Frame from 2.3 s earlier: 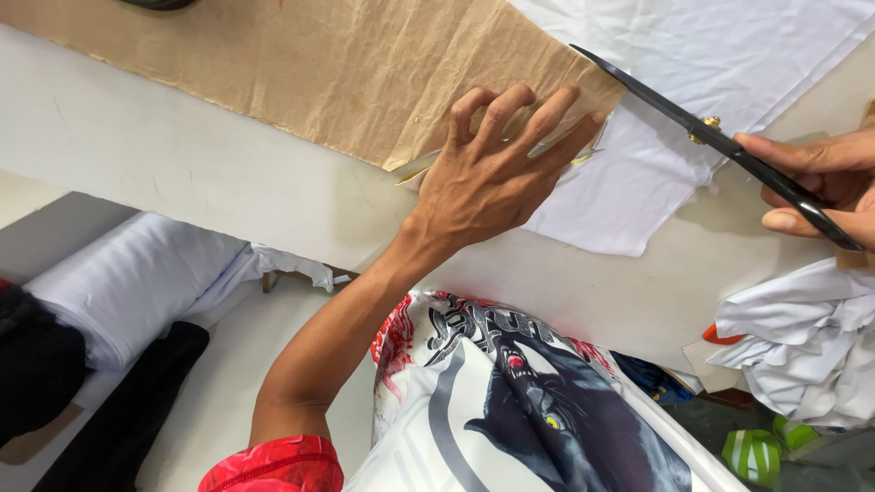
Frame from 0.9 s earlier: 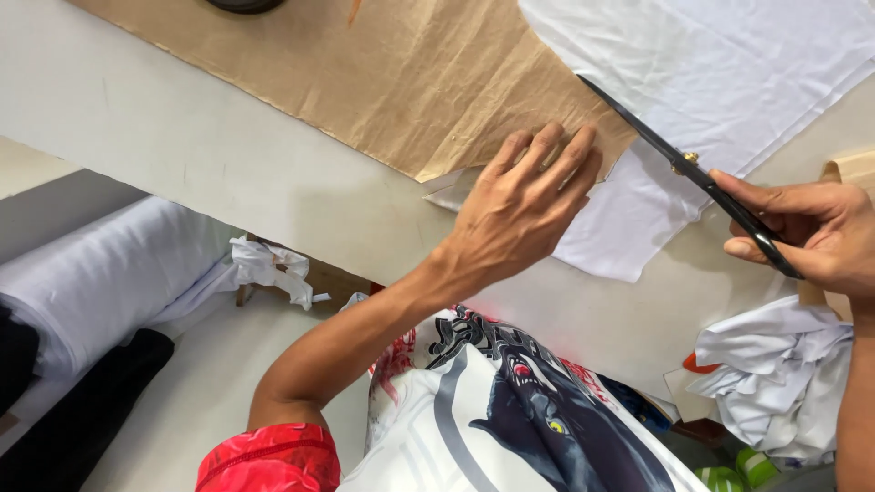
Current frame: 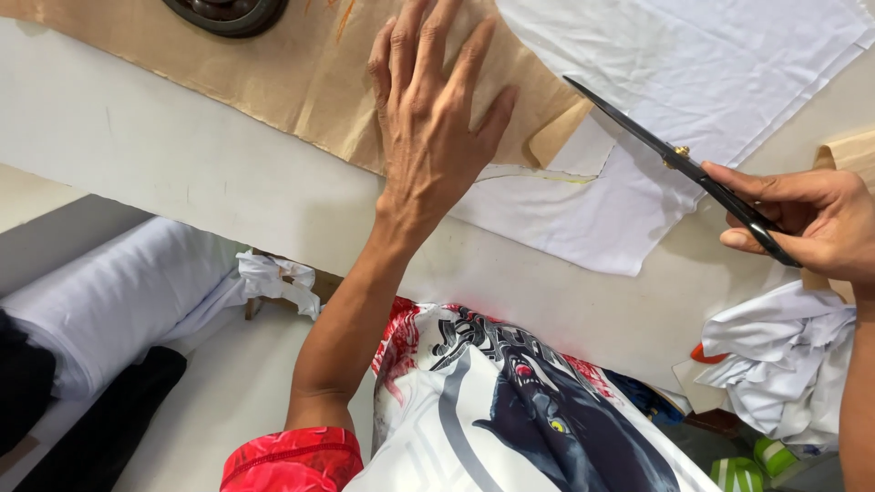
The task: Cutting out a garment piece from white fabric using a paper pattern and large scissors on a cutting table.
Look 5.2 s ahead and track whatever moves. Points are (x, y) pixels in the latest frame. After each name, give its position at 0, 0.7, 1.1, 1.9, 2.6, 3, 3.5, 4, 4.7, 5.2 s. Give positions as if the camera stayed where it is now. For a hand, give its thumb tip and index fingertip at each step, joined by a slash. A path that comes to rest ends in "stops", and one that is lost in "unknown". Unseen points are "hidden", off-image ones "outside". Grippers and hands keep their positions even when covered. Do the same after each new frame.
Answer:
large black tailor's scissors: (680, 161) (679, 160) (678, 161) (671, 158) (656, 159) (646, 156) (634, 152) (613, 147) (585, 147) (571, 141)
left hand: (505, 77)/(488, 24) (568, 122)/(497, 15) (572, 121)/(498, 15) (574, 132)/(498, 19) (572, 134)/(498, 19) (572, 130)/(496, 19) (573, 131)/(484, 16) (572, 129)/(486, 8) (569, 123)/outside (567, 114)/outside
right hand: (725, 242)/(714, 166) (736, 246)/(710, 164) (733, 246)/(706, 166) (725, 240)/(699, 159) (700, 242)/(693, 163) (682, 241)/(680, 163) (660, 241)/(662, 158) (636, 236)/(643, 158) (599, 241)/(615, 163) (578, 237)/(596, 158)

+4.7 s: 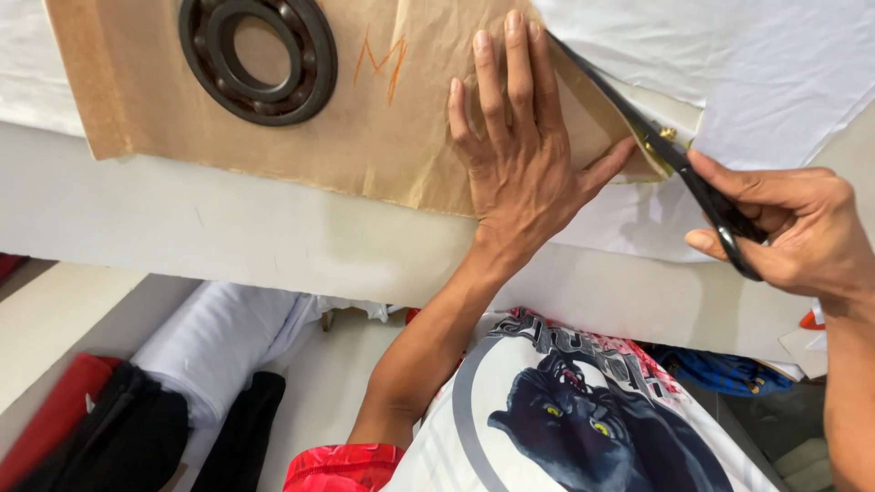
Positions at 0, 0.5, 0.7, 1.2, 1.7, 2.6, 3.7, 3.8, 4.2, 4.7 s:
large black tailor's scissors: (659, 145) (643, 143) (640, 142) (631, 133) (617, 122) (616, 121) (604, 114) (602, 115) (599, 118) (582, 111)
left hand: (642, 130)/(536, 30) (641, 125)/(535, 27) (643, 124)/(536, 27) (581, 134)/(534, 33) (576, 130)/(545, 51) (516, 121)/(524, 22) (482, 47)/outside (481, 47)/outside (482, 46)/outside (485, 48)/outside
right hand: (690, 242)/(697, 156) (666, 243)/(675, 157) (662, 244)/(672, 157) (650, 240)/(663, 150) (632, 231)/(648, 142) (634, 225)/(645, 138) (616, 224)/(632, 136) (615, 226)/(629, 136) (604, 227)/(623, 144) (578, 222)/(604, 140)

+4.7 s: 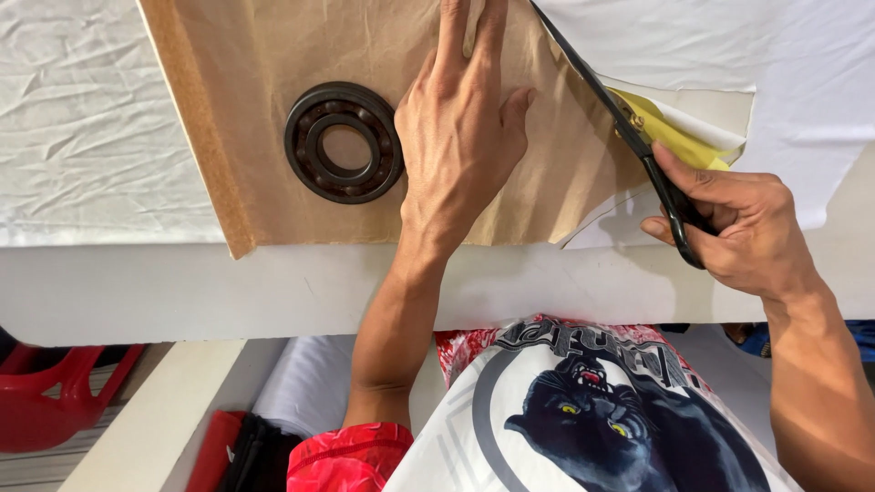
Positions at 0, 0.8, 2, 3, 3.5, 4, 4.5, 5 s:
large black tailor's scissors: (628, 130) (608, 120) (569, 100) (547, 55) (529, 27) (533, 28) outside (690, 62)
left hand: (525, 101)/outside (524, 99)/outside (530, 96)/outside (517, 99)/outside (507, 102)/outside (517, 103)/outside (517, 101)/outside (535, 85)/outside
right hand: (646, 231)/(656, 152) (617, 221)/(634, 136) (563, 206)/(590, 122) (540, 167)/(568, 82) (524, 148)/(548, 61) (534, 146)/(553, 55) (527, 117)/(544, 30) (640, 197)/(712, 107)

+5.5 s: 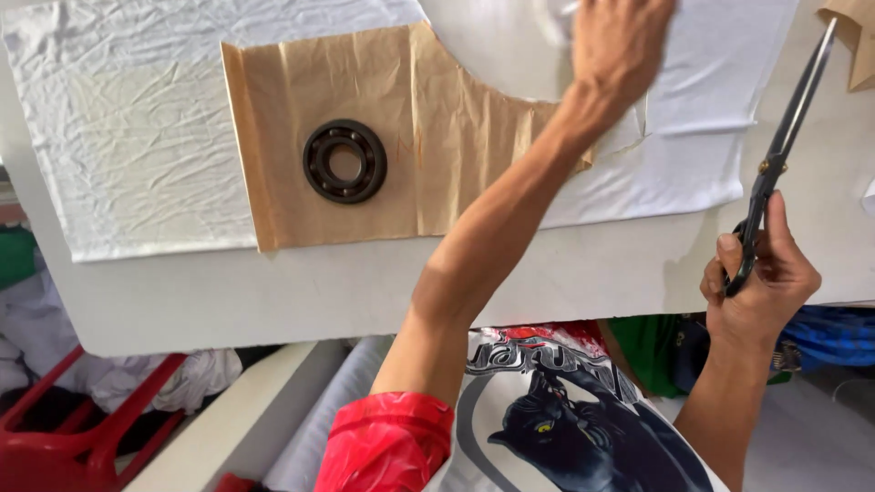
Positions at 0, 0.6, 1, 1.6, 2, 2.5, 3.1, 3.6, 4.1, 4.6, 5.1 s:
large black tailor's scissors: (772, 167) (785, 192) (721, 203) (702, 204) (688, 199) (681, 198) (635, 78) (583, 50) (572, 48) (579, 52) (560, 51)
brown paper pattern: (396, 144) (396, 144) (396, 144) (413, 136) (425, 130) (417, 149) (430, 163) (435, 170) (437, 177) stops
white fabric offcut: (584, 210) (492, 338) (342, 371) hidden hidden hidden hidden hidden hidden hidden hidden
right hand: (722, 235)/(772, 195) (747, 247)/(788, 207) (690, 251)/(727, 215) (664, 238)/(705, 218) (644, 242)/(686, 221) (642, 244)/(685, 221) (683, 141)/(664, 92) (665, 66)/(614, 42) (655, 63)/(594, 35) (660, 71)/(600, 36) (637, 68)/(579, 36)

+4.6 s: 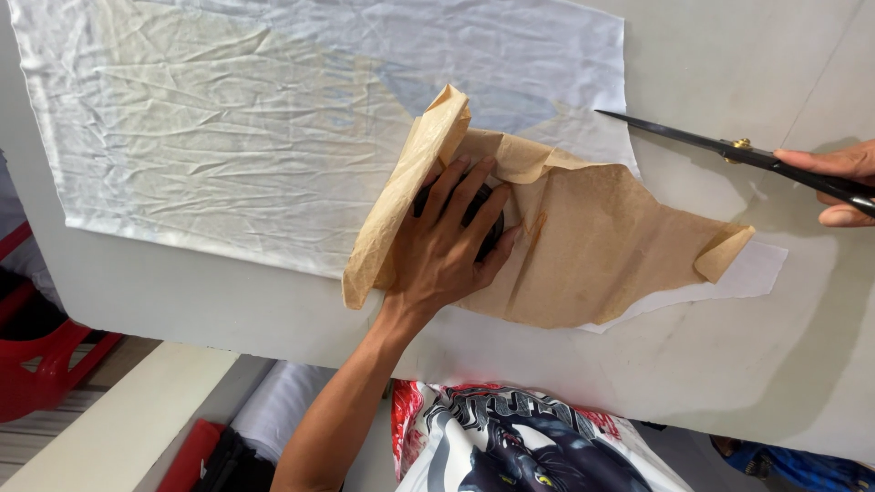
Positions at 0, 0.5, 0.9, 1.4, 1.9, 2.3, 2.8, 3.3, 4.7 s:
large black tailor's scissors: (738, 153) (726, 154) (727, 149) (716, 139) (721, 134) (710, 132) (686, 131) (663, 129) (625, 129)
left hand: (517, 224)/(506, 190) (512, 224)/(503, 190) (511, 224)/(504, 192) (511, 224)/(503, 193) (511, 223)/(502, 193) (508, 222)/(501, 190) (501, 219)/(496, 188) (493, 216)/(491, 187) (488, 227)/(498, 192)
right hand: (819, 220)/(775, 152) (808, 220)/(759, 152) (801, 215)/(759, 149) (788, 206)/(750, 137) (803, 198)/(758, 128) (795, 199)/(742, 130) (764, 199)/(717, 128) (746, 196)/(694, 124) (697, 200)/(649, 124)

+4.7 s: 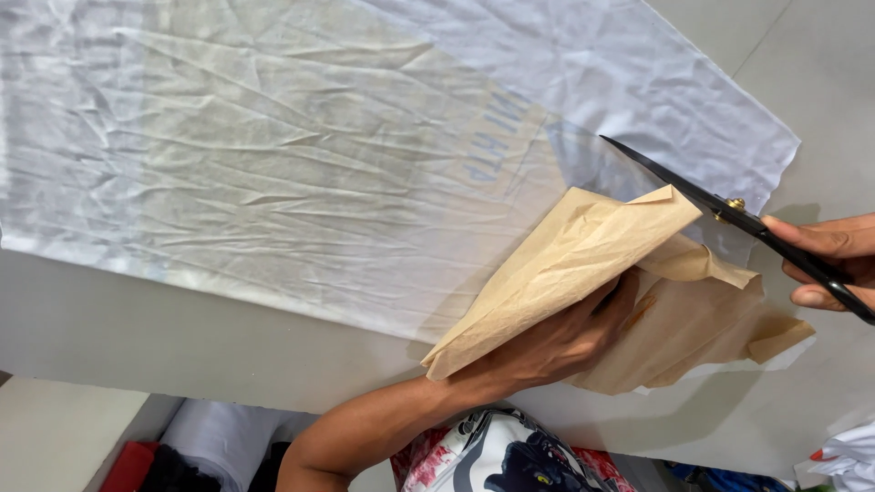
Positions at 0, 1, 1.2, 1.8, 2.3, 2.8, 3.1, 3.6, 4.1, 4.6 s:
large black tailor's scissors: (730, 212) (708, 193) (702, 188) (686, 171) (671, 160) (667, 155) (663, 147) (651, 139) (634, 121) (626, 113)
brown paper pattern: (632, 294) (619, 298) (619, 299) (617, 299) (615, 298) (617, 295) (613, 297) (612, 299) (614, 297) (605, 298)
left hand: (622, 313)/(646, 281) (621, 312)/(633, 274) (617, 309)/(631, 274) (632, 310)/(622, 274) (593, 303)/(618, 276) (590, 301)/(614, 279) (591, 299)/(610, 278) (598, 299)/(612, 275) (594, 300)/(610, 276) (583, 299)/(599, 274)
right hand: (791, 299)/(767, 219) (773, 284)/(744, 196) (765, 282)/(736, 193) (747, 266)/(723, 181) (736, 261)/(707, 166) (732, 248)/(706, 165) (729, 247)/(702, 158) (714, 237)/(692, 149) (707, 226)/(678, 134) (697, 218)/(668, 124)

